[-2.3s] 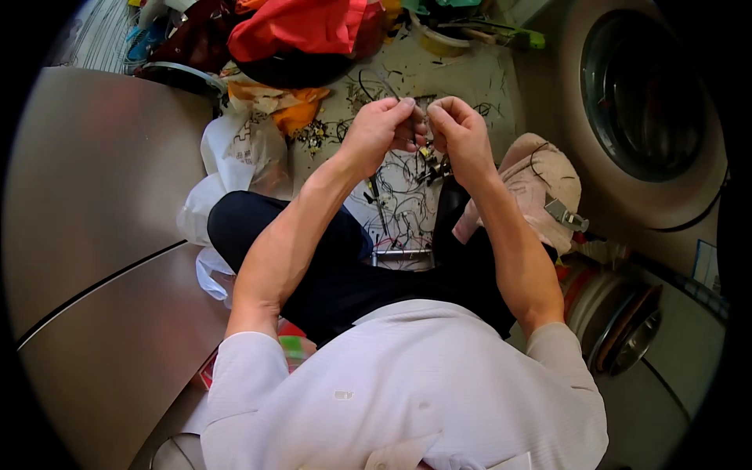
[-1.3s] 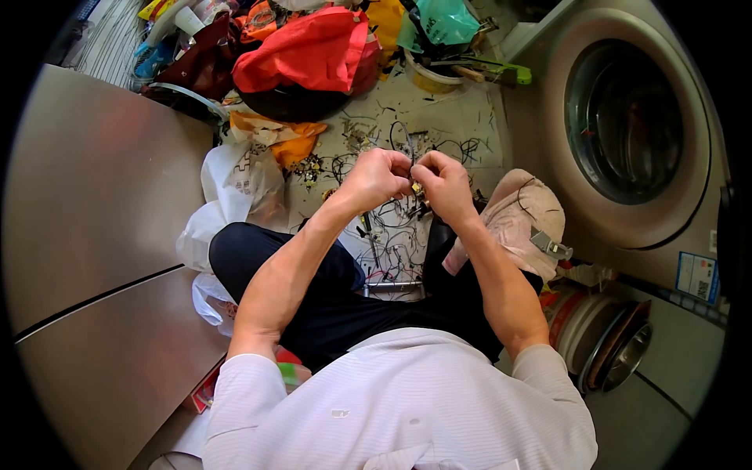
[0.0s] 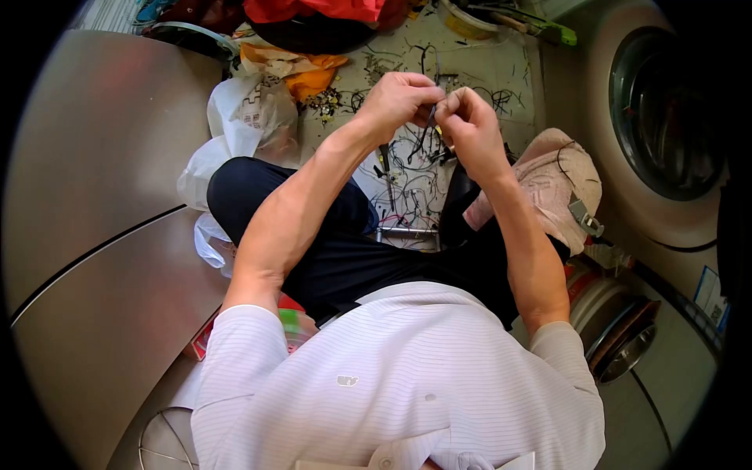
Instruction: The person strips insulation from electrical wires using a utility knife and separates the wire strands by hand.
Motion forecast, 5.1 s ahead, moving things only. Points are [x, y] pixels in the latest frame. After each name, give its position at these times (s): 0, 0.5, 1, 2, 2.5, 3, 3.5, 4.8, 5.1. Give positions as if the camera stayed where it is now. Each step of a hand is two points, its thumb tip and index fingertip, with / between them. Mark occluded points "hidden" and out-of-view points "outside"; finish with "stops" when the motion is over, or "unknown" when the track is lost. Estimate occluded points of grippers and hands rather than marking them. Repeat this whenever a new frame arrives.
short black wire with copper core: [430, 120] [406, 83] [344, 44] [437, 92] [494, 85] [513, 37] [405, 133] hidden hidden
left hand: [442, 90]/[444, 101] [386, 47]/[391, 55] outside/[345, 7] [389, 56]/[382, 68] [435, 49]/[436, 51] [444, 105]/[454, 123] [393, 80]/[428, 103] [244, 235]/[243, 229] [234, 238]/[228, 230]
right hand: [437, 110]/[449, 112] [435, 86]/[439, 83] [390, 201]/[396, 185] [459, 103]/[470, 119] [494, 114]/[494, 136] [524, 57]/[526, 65] [425, 158]/[419, 148] [422, 135]/[425, 135] [414, 169]/[420, 165]

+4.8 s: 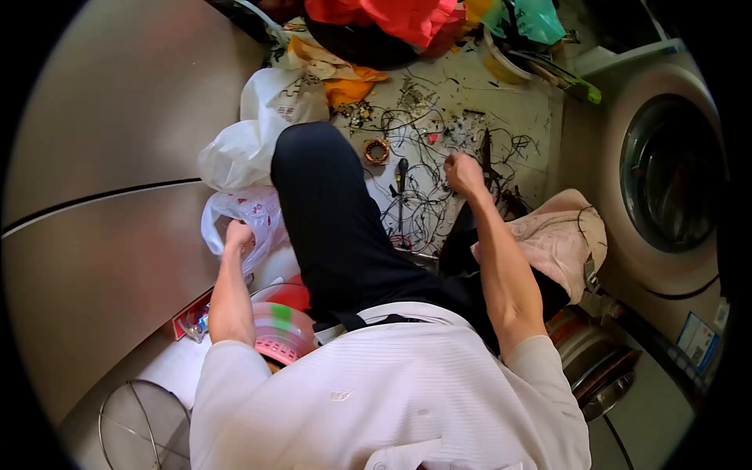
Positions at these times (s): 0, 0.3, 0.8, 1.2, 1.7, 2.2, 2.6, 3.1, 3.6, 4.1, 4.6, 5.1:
long black insulated wire: hidden hidden hidden hidden hidden hidden hidden [403, 211] [440, 160] [451, 119] [469, 124] [528, 202]
left hand: [249, 225]/[248, 219] [241, 226]/[235, 216] [248, 182]/[240, 179] [296, 89]/[285, 81] [436, 114]/[442, 104] [441, 74]/[439, 66] [433, 64]/[431, 62] [421, 64]/[415, 60] [452, 131]/[429, 143] [391, 27]/[397, 24] [356, 16]/[357, 14] [520, 160]/[524, 145]
right hand: [447, 164]/[450, 165] [430, 195]/[435, 192] [434, 162]/[443, 154] [439, 152]/[442, 152] [453, 116]/[448, 126] [453, 149]/[454, 152] [418, 212]/[419, 212] [405, 212]/[406, 213] [442, 179]/[443, 184] [482, 193]/[478, 195] [540, 230]/[530, 233] [538, 241]/[541, 242]

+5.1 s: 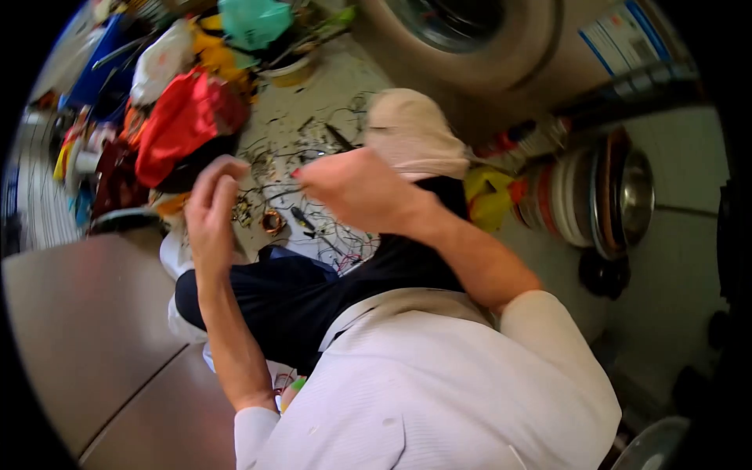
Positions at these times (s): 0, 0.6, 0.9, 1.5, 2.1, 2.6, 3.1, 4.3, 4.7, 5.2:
long black insulated wire: [270, 184] [386, 189] [359, 197] [408, 203] [362, 191] [304, 161] [303, 145] [328, 127] [322, 130] [330, 132]
metal utility knife: hidden hidden hidden [450, 182] [416, 145] [316, 133] [338, 109] [334, 155] [334, 159] [340, 156]
left hand: [230, 177]/[235, 160] [304, 199]/[305, 203] [295, 207]/[301, 212] [365, 228]/[369, 226] [343, 238]/[353, 240] [301, 214]/[295, 199] [301, 184]/[309, 191] [324, 165]/[328, 169] [321, 170]/[326, 174] [323, 173]/[330, 176]
right hand: [315, 191]/[318, 189] [440, 173]/[439, 176] [445, 168]/[443, 172] [454, 179]/[450, 179] [400, 144]/[384, 158] [298, 168]/[314, 172] [319, 118]/[332, 121] [351, 166]/[334, 150] [350, 168]/[331, 151] [356, 164]/[336, 145]

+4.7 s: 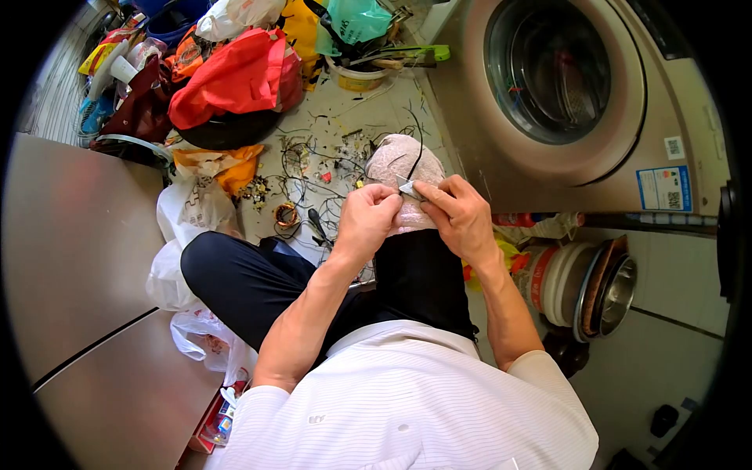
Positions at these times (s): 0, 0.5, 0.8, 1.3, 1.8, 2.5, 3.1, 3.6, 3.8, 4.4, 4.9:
long black insulated wire: [417, 161] [425, 167] [431, 158] [436, 158] [424, 172] [423, 168] [420, 180] [419, 184] [415, 202] [421, 219] [417, 230]
metal utility knife: [419, 193] [426, 193] [424, 186] [428, 189] [437, 188] [434, 191] [434, 192] [436, 194] [440, 190] [450, 189] [457, 197]
left hand: [402, 197]/[402, 202] [403, 201]/[407, 206] [398, 192]/[400, 196] [403, 192]/[405, 197] [399, 207]/[400, 208] [403, 201]/[404, 206] [398, 215]/[400, 220] [400, 228]/[401, 233] [396, 241]/[396, 247] [399, 243]/[401, 247] [400, 243]/[404, 249]
right hand: [429, 206]/[422, 186] [436, 205]/[430, 183] [434, 202]/[427, 182] [441, 203]/[435, 183] [443, 202]/[440, 181] [442, 204]/[437, 186] [444, 206]/[440, 186] [445, 206]/[440, 187] [447, 204]/[445, 185] [456, 205]/[457, 182] [441, 206]/[437, 214]

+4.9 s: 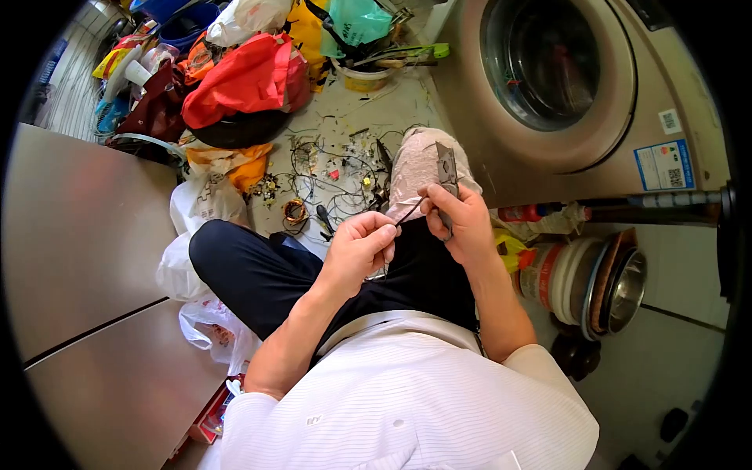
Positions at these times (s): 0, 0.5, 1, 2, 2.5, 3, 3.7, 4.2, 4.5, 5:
long black insulated wire: [409, 213] [388, 202] [382, 197] [392, 204] [437, 158] [443, 157] [439, 165] [442, 164] [442, 167] [435, 175]
metal utility knife: [448, 180] [427, 167] [415, 175] [421, 186] [467, 165] [452, 186] [449, 188] stops
left hand: [392, 225]/[396, 232] [376, 207]/[380, 213] [374, 203]/[377, 207] [377, 216]/[390, 225] [427, 182]/[428, 191] [430, 181]/[433, 184] [423, 192]/[424, 196] [427, 191]/[431, 195] [424, 196]/[429, 199] [414, 201]/[417, 204]
right hand: [432, 188]/[428, 196] [406, 175]/[402, 187] [392, 184]/[394, 196] [397, 199]/[393, 199] [468, 176]/[473, 155] [460, 198]/[454, 178] unknown

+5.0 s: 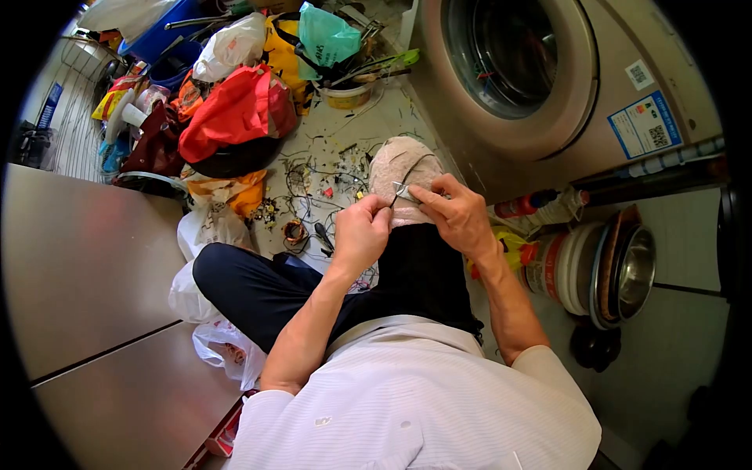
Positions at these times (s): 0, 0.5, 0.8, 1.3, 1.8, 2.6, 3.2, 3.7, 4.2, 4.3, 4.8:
long black insulated wire: [403, 181] [398, 190] [399, 193] [383, 194] [353, 208] [316, 191] [325, 194] [329, 194] [331, 193] stops
metal utility knife: [414, 196] [414, 196] [422, 206] [407, 175] [374, 184] [330, 170] [338, 168] [341, 173] [356, 167] stops
left hand: [385, 209]/[389, 212] [380, 216]/[383, 216] [387, 214]/[392, 219] [373, 221]/[379, 223] [347, 206]/[352, 209] [309, 178]/[315, 184] [320, 186]/[322, 192] [325, 193]/[330, 193] [324, 192]/[329, 196] [321, 191]/[327, 193] [323, 185]/[329, 190]
right hand: [424, 207]/[416, 191] [426, 207]/[417, 189] [429, 211]/[420, 190] [389, 189]/[390, 197] [360, 191]/[366, 197] [319, 186]/[321, 191] [329, 188]/[329, 189] [333, 191]/[332, 190] [342, 182]/[343, 186] stops

